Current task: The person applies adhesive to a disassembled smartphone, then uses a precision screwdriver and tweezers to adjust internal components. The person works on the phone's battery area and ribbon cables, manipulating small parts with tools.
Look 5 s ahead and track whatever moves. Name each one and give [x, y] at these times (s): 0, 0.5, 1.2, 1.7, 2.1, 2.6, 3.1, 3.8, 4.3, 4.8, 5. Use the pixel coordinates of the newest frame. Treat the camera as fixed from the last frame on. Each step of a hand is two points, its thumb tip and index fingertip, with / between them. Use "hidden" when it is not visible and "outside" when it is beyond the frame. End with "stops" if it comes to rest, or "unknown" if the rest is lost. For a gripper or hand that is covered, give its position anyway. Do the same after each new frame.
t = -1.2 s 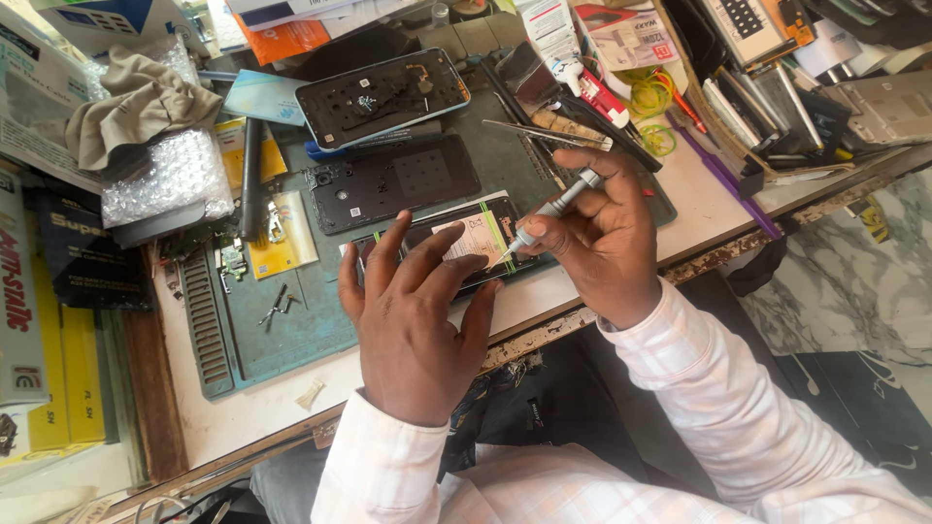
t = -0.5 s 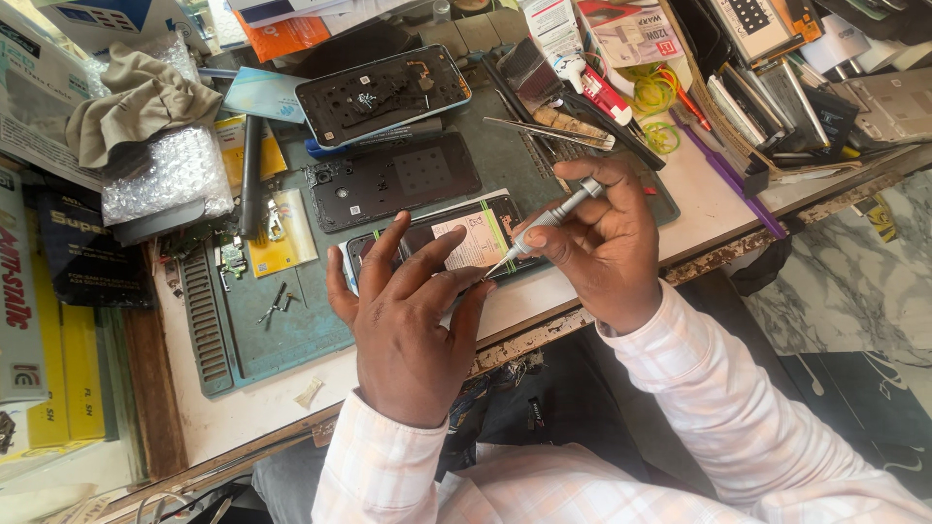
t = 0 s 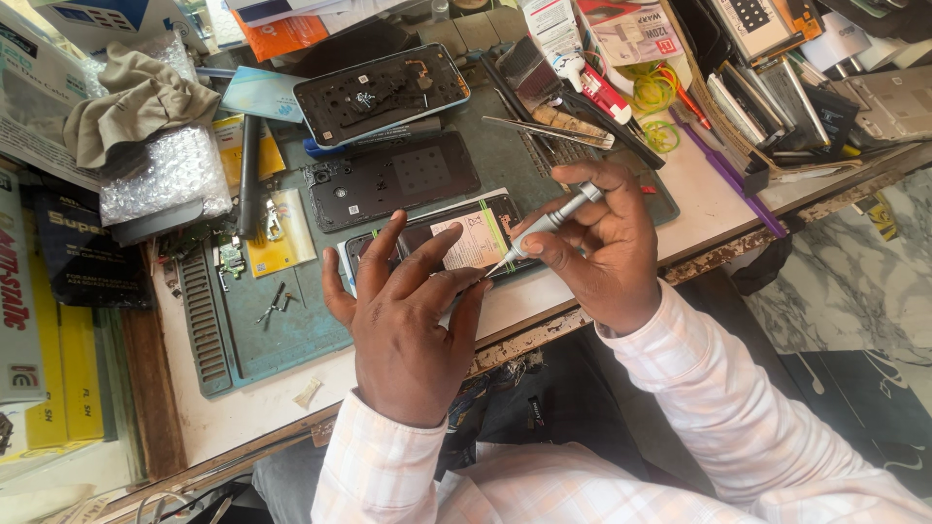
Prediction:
gray precision screwdriver: [546, 224] [544, 242] [571, 173] [525, 144] [519, 148] [508, 146] [504, 146] [513, 147] [507, 153] [524, 244] [515, 253]
left hand: [478, 288]/[479, 280] [478, 288]/[479, 284] [460, 302]/[457, 289] [461, 320]/[457, 295] [461, 319]/[457, 295] [459, 317]/[456, 296] [458, 318]/[456, 296] [453, 320]/[456, 290] [450, 318]/[454, 289] [441, 311]/[453, 284] [444, 311]/[453, 286]
right hand: [532, 243]/[561, 174] [542, 262]/[561, 186] [551, 190]/[597, 113] [508, 165]/[524, 85] [500, 170]/[509, 93] [497, 174]/[491, 100] [490, 169]/[491, 91] [505, 171]/[506, 85] [500, 182]/[501, 90] [517, 270]/[552, 175] [509, 280]/[541, 189]

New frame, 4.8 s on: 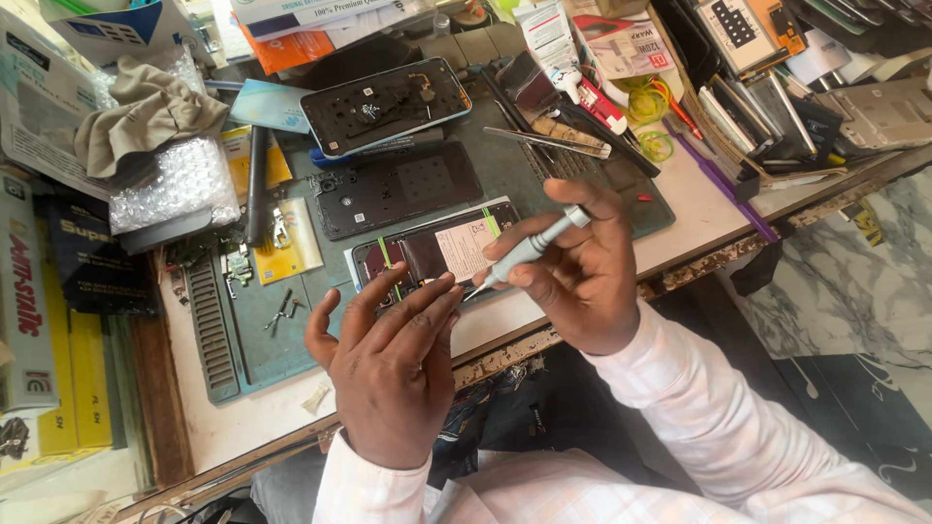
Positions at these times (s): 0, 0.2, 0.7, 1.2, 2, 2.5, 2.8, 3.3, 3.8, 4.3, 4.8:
gray precision screwdriver: [529, 250] [520, 259] [519, 260] [521, 259] [530, 252] [559, 200] [545, 209] [526, 214] [518, 202] stops
left hand: [448, 317]/[459, 290] [450, 317]/[459, 292] [454, 316]/[460, 293] [454, 315]/[459, 296] [472, 324]/[450, 281] stops
right hand: [522, 276]/[555, 185] [514, 286]/[545, 198] [516, 282]/[546, 200] [517, 282]/[547, 203] [526, 270]/[562, 183] [546, 217]/[581, 144] [535, 227]/[553, 158] [518, 233]/[514, 166] [511, 238]/[506, 161] [518, 232]/[509, 158] [518, 230]/[512, 150]

